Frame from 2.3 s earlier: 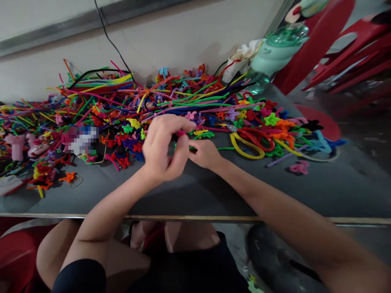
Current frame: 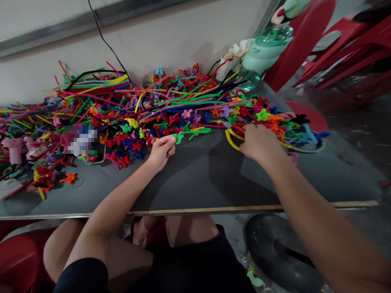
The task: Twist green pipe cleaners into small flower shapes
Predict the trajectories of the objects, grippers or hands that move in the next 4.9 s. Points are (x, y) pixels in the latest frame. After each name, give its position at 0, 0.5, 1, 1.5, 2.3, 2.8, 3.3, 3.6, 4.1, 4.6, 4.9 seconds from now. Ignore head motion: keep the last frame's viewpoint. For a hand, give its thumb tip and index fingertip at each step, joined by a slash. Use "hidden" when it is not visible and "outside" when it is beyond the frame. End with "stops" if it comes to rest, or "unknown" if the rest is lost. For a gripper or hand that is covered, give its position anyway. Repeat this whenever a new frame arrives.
green pipe cleaner: (179, 138) (176, 136) (176, 140) (177, 139) (181, 140) (176, 139) (183, 137) (184, 141) (176, 135) (176, 134) (185, 129)
scissors with red and yellow handles: (235, 133) (232, 124) (200, 151) (200, 149) (238, 135) stops
left hand: (178, 136)/(176, 142) (174, 133)/(173, 140) (178, 135)/(175, 143) (178, 135)/(176, 143) (181, 139)/(179, 139) (175, 136)/(174, 140) (180, 138)/(179, 142) (186, 144)/(184, 146) (176, 136)/(175, 141) (177, 137)/(178, 141) (178, 142)/(179, 134)
right hand: (245, 144)/(245, 133) (220, 134)/(232, 126) (191, 160)/(201, 153) (193, 154)/(206, 150) (191, 136)/(185, 129) (182, 140)/(181, 139) (192, 127)/(188, 127) (183, 134)/(182, 138) (181, 140)/(176, 141) (178, 137)/(176, 139) (185, 130)/(186, 136)

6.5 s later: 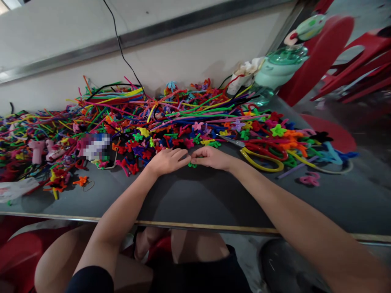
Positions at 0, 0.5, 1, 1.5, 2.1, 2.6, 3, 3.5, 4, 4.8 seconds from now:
green pipe cleaner: (192, 164) (190, 159) (192, 150) (193, 165) (194, 158) (191, 153) (191, 153) stops
left hand: (184, 158)/(188, 158) (185, 158)/(184, 163) (185, 154)/(187, 149) (186, 160)/(185, 162) (187, 160)/(182, 165) (188, 149)/(187, 152) (190, 150)/(187, 157) (189, 148)/(188, 154) (186, 149)/(188, 149) (184, 149)/(187, 148)
right hand: (188, 163)/(192, 166) (191, 158)/(189, 159) (192, 152)/(189, 152) (191, 165)/(190, 167) (192, 160)/(190, 160) (190, 154)/(190, 157) (189, 153)/(191, 155) stops

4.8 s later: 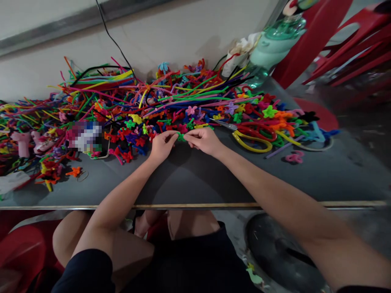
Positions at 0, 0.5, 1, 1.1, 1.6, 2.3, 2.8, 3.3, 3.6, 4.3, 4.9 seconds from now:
left hand: (177, 136)/(180, 135) (179, 136)/(180, 133) (180, 137)/(180, 135) (180, 137)/(180, 135) (188, 140)/(183, 140) (189, 145)/(185, 145) (188, 144)/(184, 145) (185, 142)/(185, 138) (182, 139)/(179, 138) (178, 135)/(176, 138) (178, 135)/(178, 123)
right hand: (183, 136)/(183, 142) (184, 137)/(184, 141) (186, 137)/(183, 137) (185, 138)/(182, 137) (190, 131)/(185, 132) (187, 132)/(187, 135) (184, 138)/(178, 136) (184, 143)/(182, 146) (185, 136)/(180, 136) (181, 142)/(175, 135) (183, 136)/(178, 136)

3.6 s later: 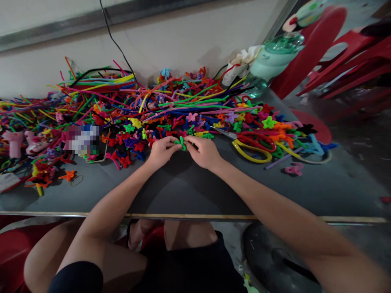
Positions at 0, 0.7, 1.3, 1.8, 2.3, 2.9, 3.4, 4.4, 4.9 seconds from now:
green pipe cleaner: (181, 143) (177, 140) (181, 139) (182, 143) (183, 143) (186, 143) (186, 151) (186, 146) (188, 143)
left hand: (182, 145)/(179, 144) (178, 141)/(175, 144) (178, 142)/(179, 129) (179, 145)/(182, 138) (180, 143)/(178, 145) (175, 141)/(181, 136) (179, 150)/(182, 147) (179, 145)/(184, 142) (181, 144)/(179, 148)
right hand: (185, 143)/(180, 142) (180, 148)/(175, 140) (183, 143)/(178, 142) (186, 145)/(180, 145) (183, 143)/(180, 143) (185, 144)/(187, 147) (185, 153)/(184, 153) (184, 148)/(185, 149) (185, 146)/(186, 146)

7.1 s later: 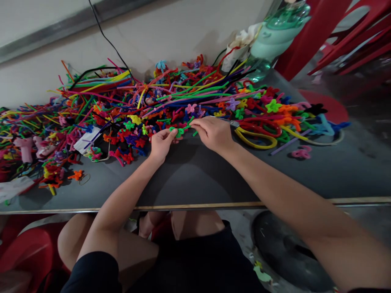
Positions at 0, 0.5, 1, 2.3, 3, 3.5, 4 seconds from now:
green pipe cleaner: (182, 130) (190, 141) (186, 136) (185, 136) (185, 143) (184, 136) (188, 145)
left hand: (178, 128)/(178, 135) (192, 142)/(189, 145) (185, 135)/(182, 135) (175, 133)/(180, 126) (181, 142)/(183, 141) (180, 135)/(182, 139) (182, 143)/(185, 144)
right hand: (192, 125)/(189, 126) (187, 131)/(186, 132) (187, 133)/(182, 135) (183, 136)/(187, 139) (184, 144)/(188, 146) (186, 138)/(186, 139) (186, 146)/(188, 147)

